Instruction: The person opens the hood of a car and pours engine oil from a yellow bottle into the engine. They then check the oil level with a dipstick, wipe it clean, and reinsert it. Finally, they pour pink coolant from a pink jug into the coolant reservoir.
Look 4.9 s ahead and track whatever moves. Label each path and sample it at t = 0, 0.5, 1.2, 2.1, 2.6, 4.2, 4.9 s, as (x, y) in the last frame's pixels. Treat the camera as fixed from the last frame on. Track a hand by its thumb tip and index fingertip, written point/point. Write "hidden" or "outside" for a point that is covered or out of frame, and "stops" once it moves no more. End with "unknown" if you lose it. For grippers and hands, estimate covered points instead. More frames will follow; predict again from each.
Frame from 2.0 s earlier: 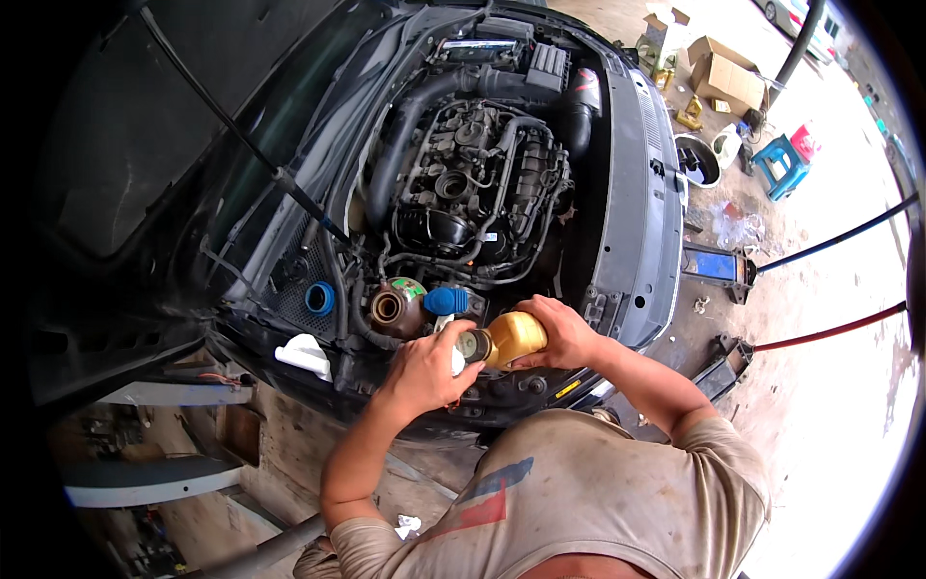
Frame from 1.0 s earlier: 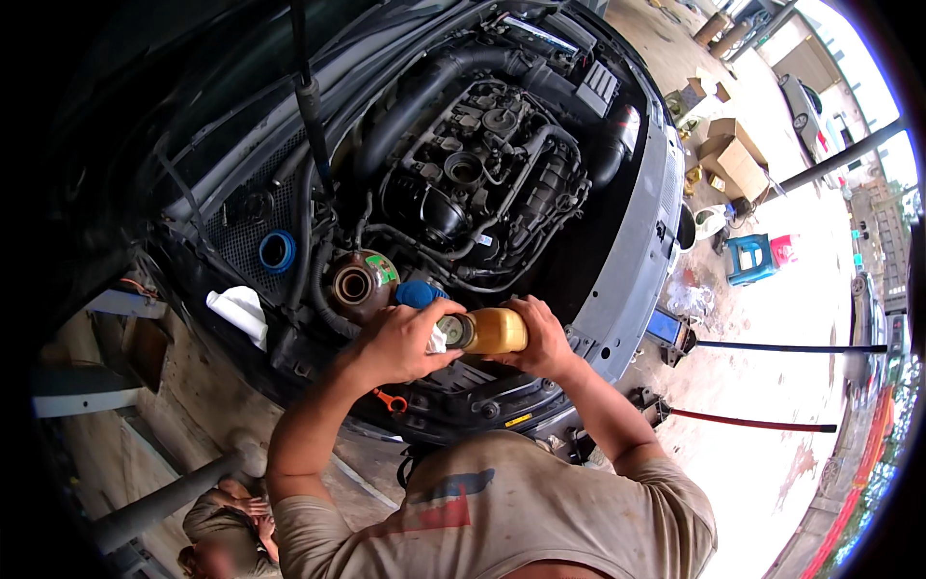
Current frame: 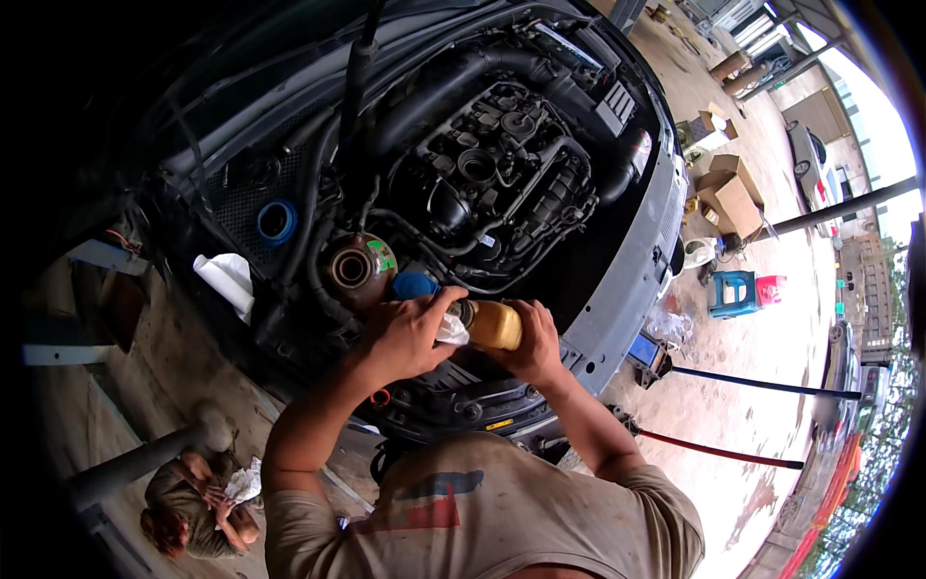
yellow oil bottle: (495, 324) (495, 312) (493, 300) (538, 187) (534, 180) (534, 173) (535, 168)
round oil bottle cap: (457, 311) (437, 291) (410, 264) (294, 344) (296, 342) stops
crumpled white tissue: (450, 330) (459, 296) (421, 284) (315, 362) stops
left hand: (462, 341)/(461, 298) (479, 306)/(457, 274) (433, 255)/(426, 260) (267, 339)/(296, 326) (270, 340)/(299, 327) stops
right hand: (486, 345)/(509, 302) (482, 329)/(506, 290) (482, 319)/(513, 280) (529, 189)/(542, 160) (525, 185)/(531, 153) (520, 179)/(524, 147) (521, 178)/(523, 143)

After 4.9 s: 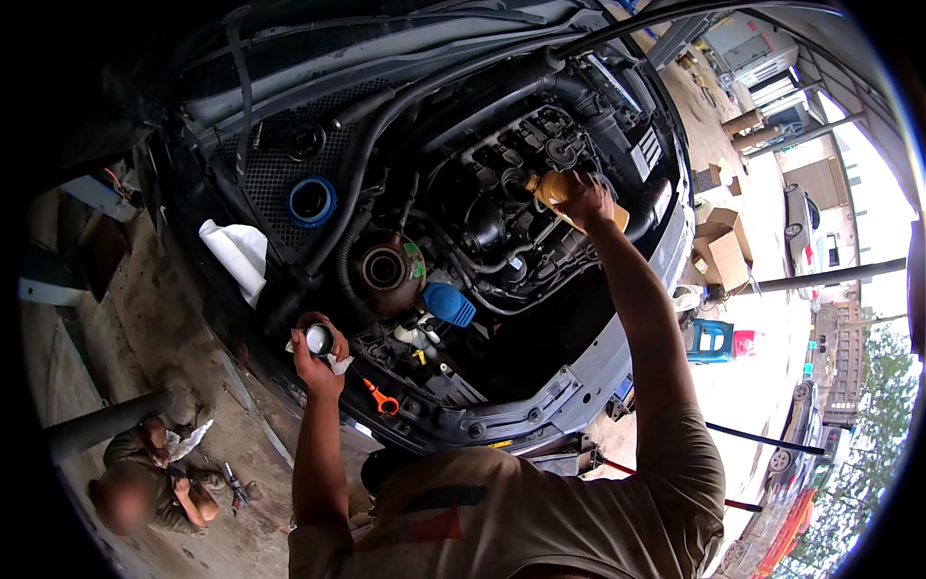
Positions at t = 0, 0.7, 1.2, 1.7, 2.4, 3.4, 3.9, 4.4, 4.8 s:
yellow oil bottle: (574, 201) (573, 198) (574, 197) (574, 197) (572, 204) (573, 206) (577, 203) (588, 311) (536, 440)
crumpled white tissue: (337, 363) (336, 362) (337, 363) (338, 363) (339, 363) (340, 362) (340, 360) (452, 338) (534, 426)
left hand: (289, 329)/(322, 321) (288, 329)/(323, 321) (289, 329)/(324, 322) (289, 329)/(324, 322) (289, 329)/(325, 322) (295, 325)/(326, 319) (299, 325)/(328, 317) (476, 350)/(447, 330) (548, 447)/(502, 394)
right hand: (559, 208)/(567, 173) (559, 204)/(566, 169) (559, 204)/(565, 169) (559, 205)/(564, 169) (560, 208)/(569, 175) (569, 210)/(589, 181) (571, 202)/(593, 177) (582, 312)/(619, 284) (525, 445)/(568, 397)

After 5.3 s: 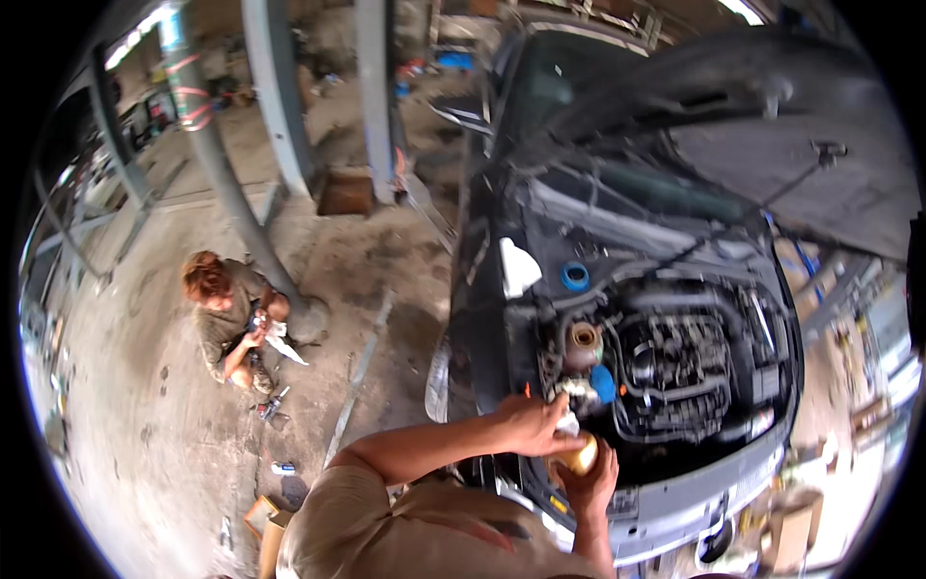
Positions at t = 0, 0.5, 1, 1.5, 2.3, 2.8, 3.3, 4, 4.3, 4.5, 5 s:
yellow oil bottle: (577, 456) (592, 507) outside outside outside outside outside outside outside outside outside
round oil bottle cap: hidden hidden (579, 514) (508, 534) outside outside outside outside outside outside hidden
crumpled white tissue: (567, 423) (552, 475) (555, 511) (492, 516) outside outside outside (458, 563) (435, 517) (425, 514) (451, 568)
left hand: (569, 439)/(554, 407) (546, 485)/(557, 460) (559, 500)/(577, 519) (492, 524)/(527, 536) outside outside outside (472, 565)/(461, 565) (453, 515)/(434, 516) (438, 513)/(423, 511) (460, 567)/(464, 572)
right hand: (552, 466)/(591, 437) (554, 508)/(593, 490) (542, 537)/(584, 540) (459, 554)/(500, 572) outside outside outside outside outside outside (406, 562)/(404, 563)

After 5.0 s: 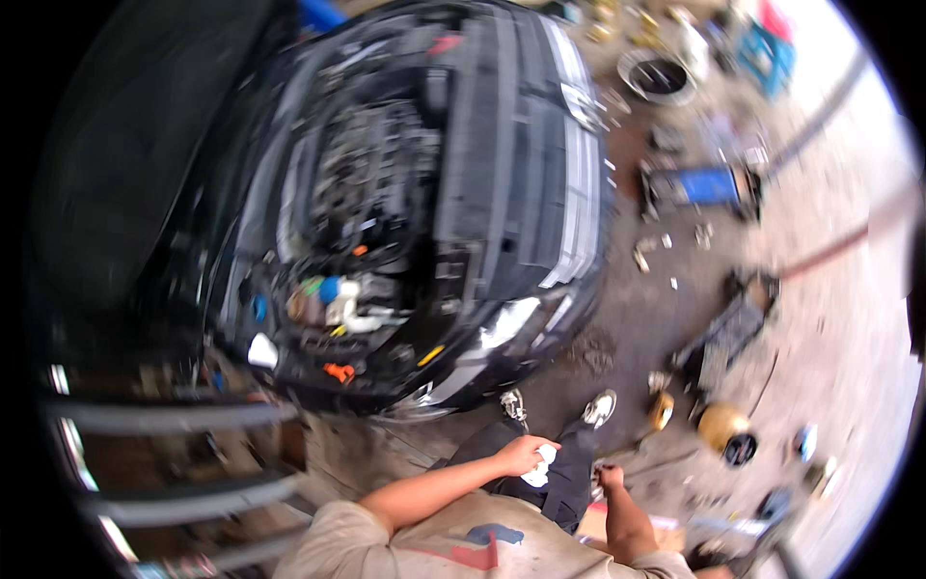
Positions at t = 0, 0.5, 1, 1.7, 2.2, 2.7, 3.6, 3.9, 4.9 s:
crumpled white tissue: (540, 465) (463, 423) (416, 431) (366, 416) (340, 390) (391, 285) (366, 223) (365, 225) (389, 284)
orange-handled dipstick: (340, 372) (340, 372) (340, 372) (314, 363) (448, 444) (513, 458) (185, 128) (189, 132) (213, 201)
left hand: (540, 456)/(555, 448) (461, 423)/(470, 415) (409, 425)/(419, 425) (358, 402)/(369, 402) (330, 375)/(343, 360) (372, 258)/(386, 265) (349, 221)/(352, 214) (349, 224)/(353, 217) (379, 272)/(394, 281)
right hand: (595, 465)/(600, 464) (555, 333)/(563, 336) (324, 354)/(332, 343) (305, 334)/(307, 327) (415, 445)/(419, 444) (449, 471)/(452, 445) (163, 123)/(179, 106) (171, 122)/(184, 108) (215, 174)/(222, 162)

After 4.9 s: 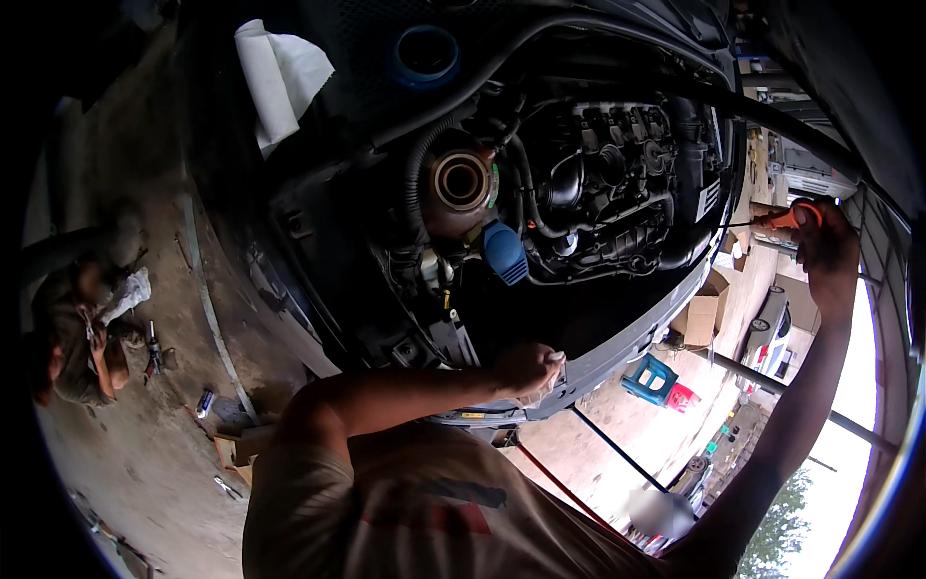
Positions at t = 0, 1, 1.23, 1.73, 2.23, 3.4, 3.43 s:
crumpled white tissue: (550, 372) (547, 412) (561, 357) (585, 216) (568, 216) (515, 221) (513, 220)
orange-handled dipstick: (791, 219) (791, 210) (819, 230) (794, 188) (782, 216) (581, 188) (572, 183)
left hand: (564, 362)/(555, 378) (548, 418)/(545, 411) (555, 411)/(557, 400) (588, 208)/(599, 201) (571, 208)/(576, 206) (502, 209)/(520, 196) (505, 209)/(521, 198)
right hand: (805, 208)/(801, 214) (803, 205)/(791, 202) (831, 222)/(822, 216) (811, 164)/(793, 160) (806, 197)/(794, 189) (592, 182)/(580, 170) (585, 180)/(573, 168)

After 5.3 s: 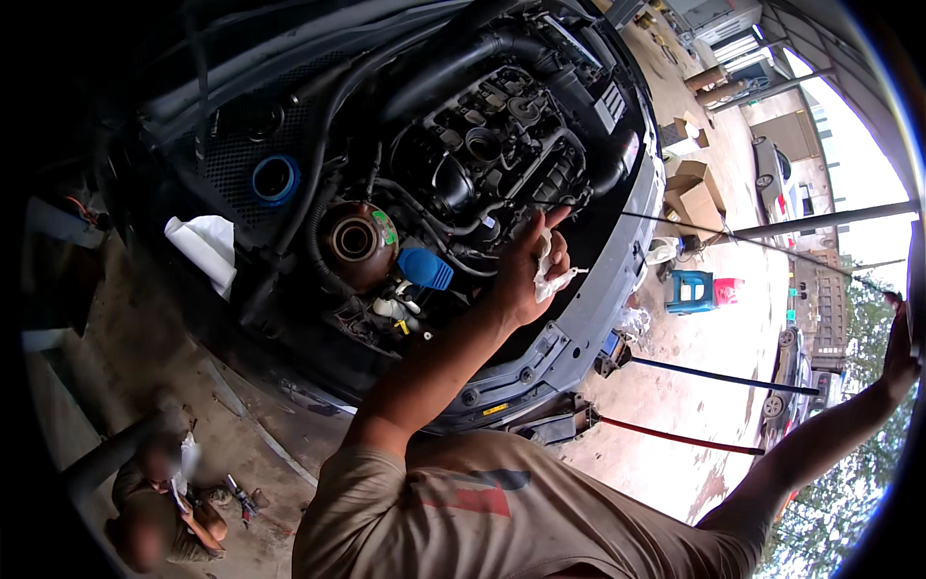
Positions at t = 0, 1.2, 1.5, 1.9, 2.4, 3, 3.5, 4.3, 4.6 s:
crumpled white tissue: (550, 271) (589, 399) (582, 389) (579, 387) (564, 350) (502, 248) (489, 240) (470, 216) (472, 219)
orange-handled dipstick: (894, 301) (811, 556) (808, 527) (819, 541) (757, 501) (790, 277) (754, 188) (551, 81) (549, 93)
left hand: (532, 215)/(569, 211) (597, 373)/(618, 382) (589, 358)/(608, 374) (587, 350)/(605, 377) (553, 302)/(580, 315) (481, 222)/(495, 217) (463, 222)/(474, 216) (457, 207)/(457, 209) (457, 203)/(459, 206)
right hand: (885, 288)/(882, 286) (813, 561)/(817, 545) (818, 534)/(820, 510) (825, 547)/(827, 534) (761, 507)/(776, 493) (819, 290)/(819, 267) (772, 172)/(759, 156) (560, 66)/(561, 54) (551, 80)/(556, 66)

